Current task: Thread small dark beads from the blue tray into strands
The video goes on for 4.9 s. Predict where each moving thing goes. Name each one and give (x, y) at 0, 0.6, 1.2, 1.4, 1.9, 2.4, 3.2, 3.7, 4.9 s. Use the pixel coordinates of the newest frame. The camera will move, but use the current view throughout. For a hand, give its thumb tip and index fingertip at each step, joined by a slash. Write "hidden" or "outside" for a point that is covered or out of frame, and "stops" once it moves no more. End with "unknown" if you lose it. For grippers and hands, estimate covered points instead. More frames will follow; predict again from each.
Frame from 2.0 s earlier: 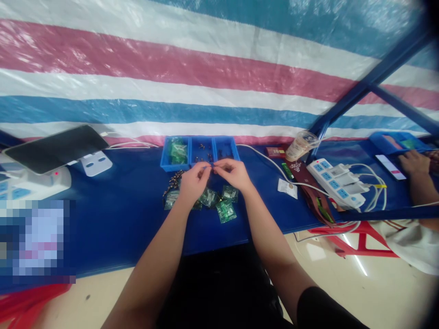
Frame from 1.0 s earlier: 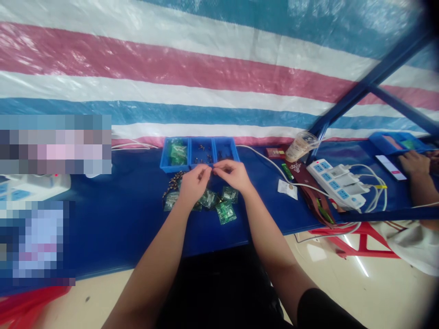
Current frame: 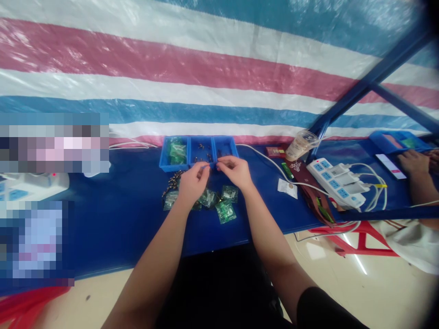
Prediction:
right hand: (218, 165)/(217, 161) (213, 170)/(213, 165) (225, 159)/(226, 157) (225, 158)/(226, 156) (226, 161)/(222, 161) (218, 176)/(211, 172) (218, 175)/(216, 174) (214, 171)/(213, 172) (213, 167)/(213, 167)

